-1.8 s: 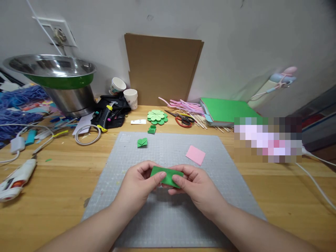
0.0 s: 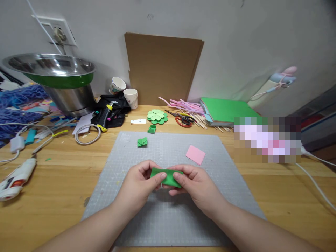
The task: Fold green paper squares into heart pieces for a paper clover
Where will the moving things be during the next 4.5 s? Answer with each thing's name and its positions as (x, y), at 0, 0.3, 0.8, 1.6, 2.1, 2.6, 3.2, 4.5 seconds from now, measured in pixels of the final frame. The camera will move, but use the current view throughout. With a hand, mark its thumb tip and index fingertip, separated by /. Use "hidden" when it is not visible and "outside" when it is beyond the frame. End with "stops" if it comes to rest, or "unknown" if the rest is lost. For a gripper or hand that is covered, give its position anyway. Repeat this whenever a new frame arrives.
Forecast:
green paper square: (168, 177) (168, 177) (168, 188) (172, 192) (174, 194) (172, 194) (167, 191) (170, 193)
left hand: (168, 174)/(160, 175) (168, 173)/(161, 176) (172, 183)/(166, 183) (178, 193)/(178, 191) (174, 188)/(171, 188) (171, 182)/(164, 187) (175, 188)/(173, 190) (173, 191)/(155, 189)
right hand: (173, 173)/(165, 172) (172, 173)/(165, 172) (169, 184)/(176, 193) (174, 191)/(186, 201) (174, 190)/(185, 199) (173, 191)/(183, 199) (170, 185)/(178, 198) (171, 186)/(182, 197)

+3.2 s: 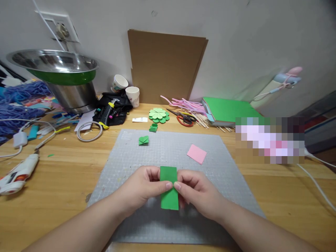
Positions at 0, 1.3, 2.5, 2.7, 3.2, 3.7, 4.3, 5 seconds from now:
green paper square: (169, 188) (172, 191) (163, 185) (164, 189) (162, 177) (171, 185) (171, 184) (175, 172)
left hand: (176, 186)/(175, 188) (175, 189)/(157, 186) (164, 186)/(166, 189) (165, 186)/(165, 191) (158, 176)/(157, 183) (166, 181)/(169, 184) (163, 182)/(160, 186) (171, 183)/(176, 167)
right hand: (172, 183)/(179, 196) (172, 184)/(183, 195) (176, 185)/(172, 188) (175, 187)/(173, 193) (191, 170)/(189, 174) (174, 182)/(175, 189) (178, 179)/(177, 186) (178, 164)/(180, 171)

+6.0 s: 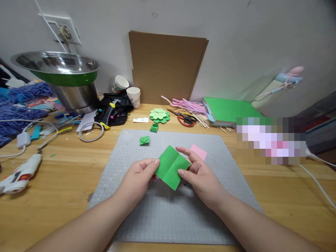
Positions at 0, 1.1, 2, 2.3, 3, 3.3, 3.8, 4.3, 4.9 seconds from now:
green paper square: (172, 167) (171, 174) (172, 176) stops
left hand: (162, 160)/(164, 178) (167, 185)/(167, 190) (166, 181)/(159, 188) (166, 180)/(158, 187) (174, 203)/(180, 191) (178, 213)/(182, 196) (180, 211)/(182, 195) (180, 209)/(181, 195) (177, 207)/(182, 194)
right hand: (178, 169)/(176, 150) (179, 185)/(181, 191) (181, 179)/(187, 185) (181, 178)/(188, 184) (181, 178)/(187, 184) (181, 178)/(187, 184) (180, 178)/(188, 184) (188, 173)/(191, 179) (186, 198)/(178, 193)

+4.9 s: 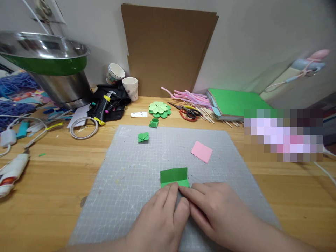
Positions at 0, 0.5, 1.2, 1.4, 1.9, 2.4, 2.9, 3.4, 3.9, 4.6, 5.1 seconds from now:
green paper square: (174, 178) (174, 178) (174, 176) (174, 176) (176, 178) (175, 179) (181, 177) (181, 175) (178, 182) (176, 181) (175, 180)
left hand: (180, 214)/(185, 198) (180, 217)/(184, 198) (183, 218)/(190, 192) (183, 217)/(189, 192) (172, 215)/(182, 194) (150, 216)/(166, 198) (179, 191)/(180, 192) (186, 182)/(176, 172) (171, 177)/(174, 176) (174, 214)/(176, 199) (181, 223)/(187, 206)
right hand: (190, 202)/(180, 196) (189, 203)/(185, 202) (197, 193)/(196, 202) (196, 196)/(196, 201) (197, 196)/(198, 203) (197, 196)/(199, 203) (195, 182)/(200, 195) (189, 185)/(184, 158) (188, 208)/(178, 186) (185, 195)/(182, 200) (186, 185)/(188, 193)

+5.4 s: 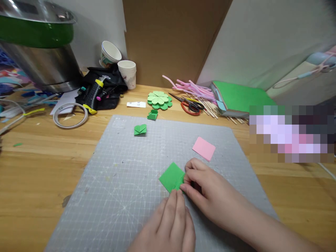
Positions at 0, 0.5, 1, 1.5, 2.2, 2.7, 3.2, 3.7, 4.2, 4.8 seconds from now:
left hand: (181, 227)/(186, 209) (184, 230)/(185, 210) (185, 230)/(185, 210) (185, 232)/(185, 212) (187, 222)/(187, 204) (190, 228)/(192, 208) (188, 227)/(189, 204) (170, 204)/(182, 191) (176, 187)/(177, 183) (177, 201)/(175, 205)
right hand: (185, 183)/(189, 192) (185, 182)/(188, 191) (185, 181)/(188, 192) (185, 182)/(188, 190) (185, 182)/(188, 190) (192, 209)/(177, 194) (198, 210)/(194, 212) (200, 203)/(194, 210) (189, 195)/(178, 185) (191, 192)/(179, 188)

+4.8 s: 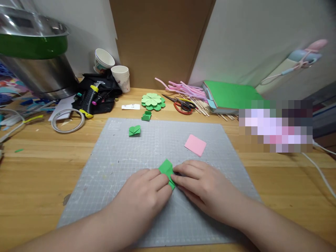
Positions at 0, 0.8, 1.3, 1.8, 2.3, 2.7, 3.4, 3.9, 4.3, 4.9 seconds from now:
left hand: (169, 193)/(167, 198) (164, 180)/(161, 182) (164, 177)/(161, 181) (164, 178)/(161, 182) (161, 179)/(158, 183) stops
right hand: (181, 185)/(170, 182) (185, 195)/(168, 190) (187, 199)/(171, 192) (180, 203)/(167, 191) (180, 204)/(166, 191) (181, 203)/(166, 193) (180, 194)/(163, 179) (180, 188)/(164, 179) (180, 193)/(167, 187) (181, 193)/(167, 187)

